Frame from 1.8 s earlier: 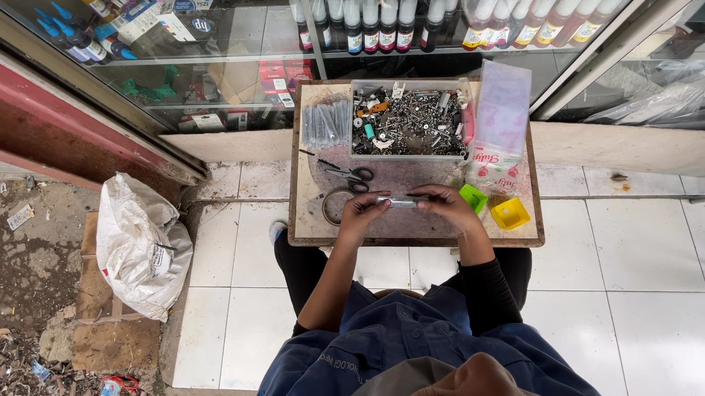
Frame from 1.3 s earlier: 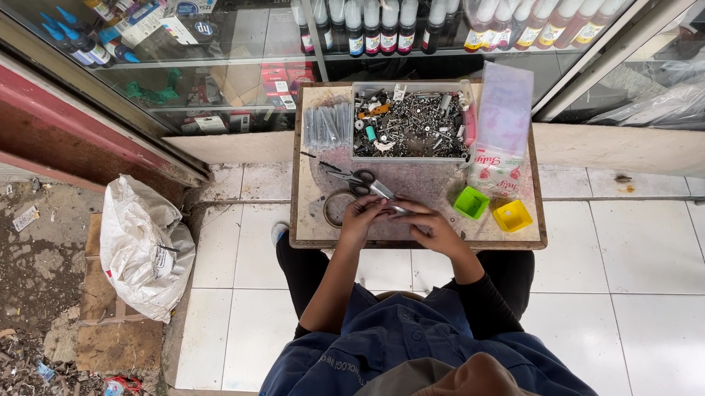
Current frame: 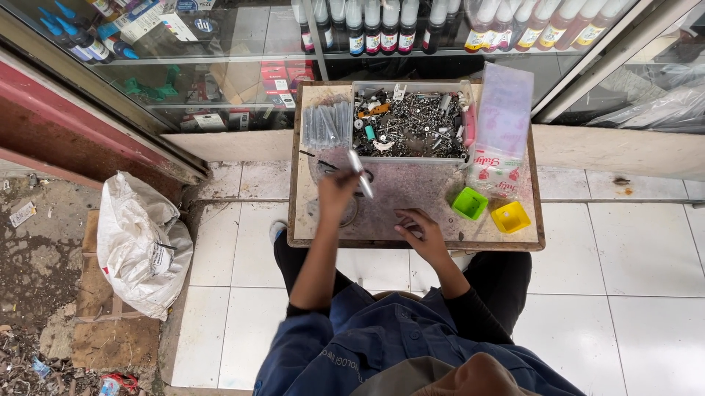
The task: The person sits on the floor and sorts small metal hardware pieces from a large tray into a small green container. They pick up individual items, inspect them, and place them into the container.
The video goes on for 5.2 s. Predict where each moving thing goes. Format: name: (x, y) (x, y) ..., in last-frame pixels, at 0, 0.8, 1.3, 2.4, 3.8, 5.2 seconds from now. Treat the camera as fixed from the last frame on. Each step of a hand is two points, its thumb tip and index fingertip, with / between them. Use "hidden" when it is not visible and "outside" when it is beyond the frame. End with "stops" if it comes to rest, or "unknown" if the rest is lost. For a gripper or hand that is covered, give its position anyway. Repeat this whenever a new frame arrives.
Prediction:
left hand: (366, 174)/(362, 177) (344, 114)/(324, 100) (355, 115)/(339, 96) (352, 165)/(338, 142) (349, 259)/(352, 253) (323, 215)/(323, 214)
right hand: (396, 226)/(396, 211) (407, 227)/(402, 231) (411, 225)/(405, 235) (439, 221)/(436, 219) (379, 157)/(379, 149) (451, 149)/(455, 141)

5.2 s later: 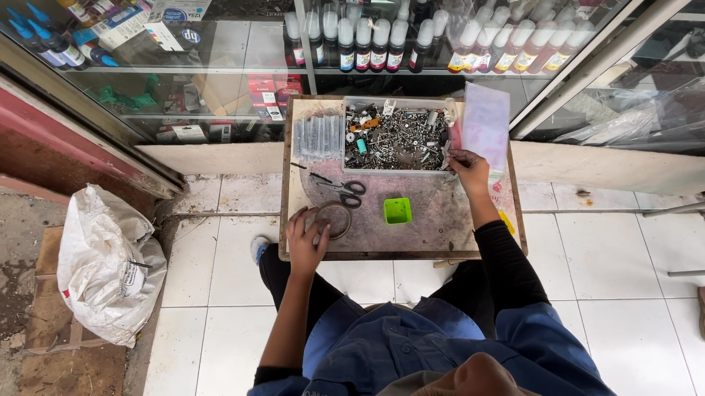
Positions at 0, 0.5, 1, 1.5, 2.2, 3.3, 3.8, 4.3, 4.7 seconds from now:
shiny metal piece with clinging screws: hidden hidden hidden (409, 121) (412, 137) (426, 122) (418, 124) stops
left hand: (327, 223)/(327, 221) (317, 220)/(310, 219) (319, 224)/(309, 225) (320, 222)/(311, 222) (421, 145)/(413, 139) (362, 167)/(349, 149) (281, 215)/(277, 208) (273, 220)/(271, 214) (275, 222)/(274, 218)
right hand: (446, 158)/(449, 151) (419, 122)/(414, 119) (416, 125)/(411, 122) (412, 122)/(409, 117) (416, 135)/(416, 129) (425, 119)/(421, 115) (419, 121)/(414, 118) stops

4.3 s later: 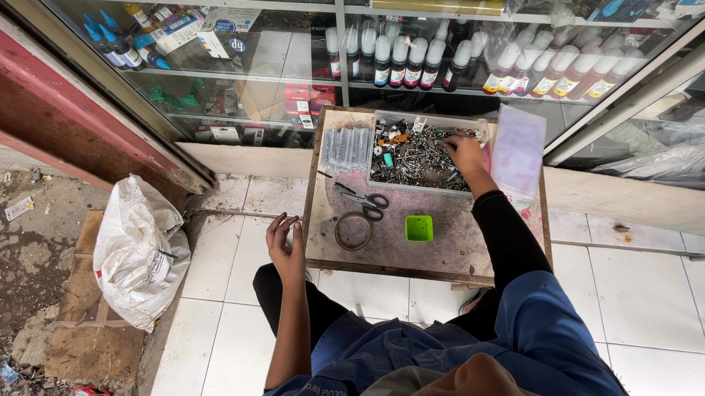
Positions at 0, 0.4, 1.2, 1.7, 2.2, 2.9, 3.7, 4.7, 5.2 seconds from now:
shiny metal piece with clinging screws: (446, 145) (444, 147) (457, 145) (450, 147) (461, 150) (450, 164) (452, 156) (445, 164) (435, 196)
left hand: (297, 225)/(296, 219) (298, 227)/(297, 223) (315, 229)/(315, 224) (421, 145)/(425, 133) (410, 146)/(413, 141) (439, 174)/(440, 168) (439, 165)/(434, 150) (420, 163)/(419, 152) (427, 189)/(428, 182)
right hand: (446, 142)/(442, 139) (444, 144)/(440, 142) (454, 139)/(452, 133) (447, 142)/(446, 132) (459, 144)/(458, 136) (449, 157)/(445, 149) (458, 148)/(455, 141) (445, 157)/(446, 146) (432, 188)/(432, 176)

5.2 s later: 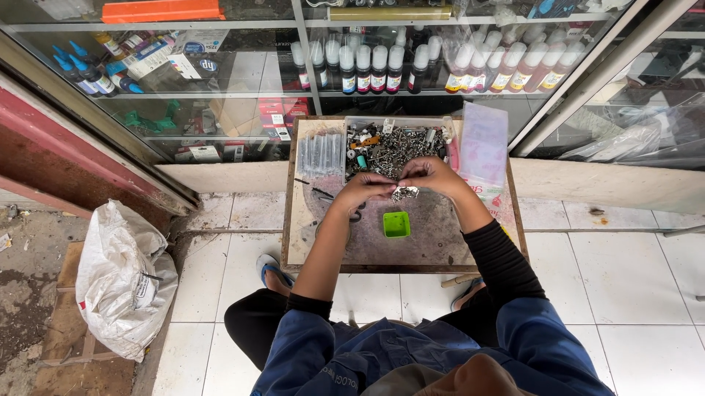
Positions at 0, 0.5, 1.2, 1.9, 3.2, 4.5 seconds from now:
shiny metal piece with clinging screws: (403, 194) (400, 202) (390, 219) (383, 220) stops
left hand: (395, 188)/(396, 181) (391, 201)/(389, 196) (384, 214)/(385, 214) (377, 213)/(379, 214) (376, 217)/(378, 216) (377, 218)/(379, 218)
right hand: (400, 186)/(399, 175) (412, 185)/(408, 186) (396, 212)/(398, 209) (393, 227)/(391, 217) (405, 222)/(406, 215) (388, 229)/(390, 220)

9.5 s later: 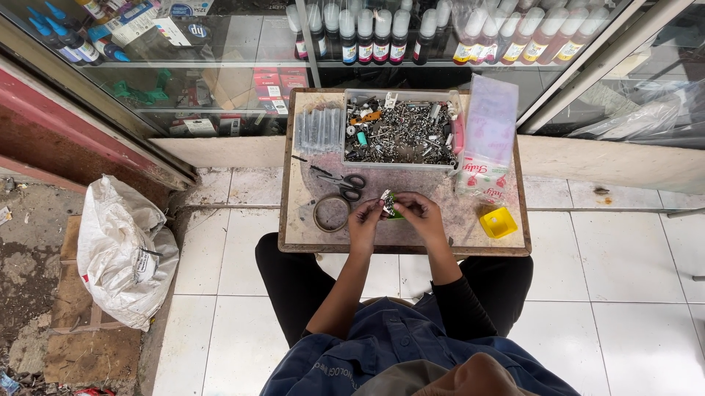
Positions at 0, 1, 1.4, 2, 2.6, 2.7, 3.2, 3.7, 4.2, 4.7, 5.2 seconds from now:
right hand: (391, 204)/(394, 194) (387, 203)/(391, 191) (394, 201)/(396, 193) (401, 197)/(400, 194) (412, 193)/(409, 189) (414, 191)/(411, 188) (411, 194)/(409, 191) (393, 203)/(395, 198) (406, 199)/(408, 196) (392, 203)/(395, 195) (396, 197)/(397, 195)

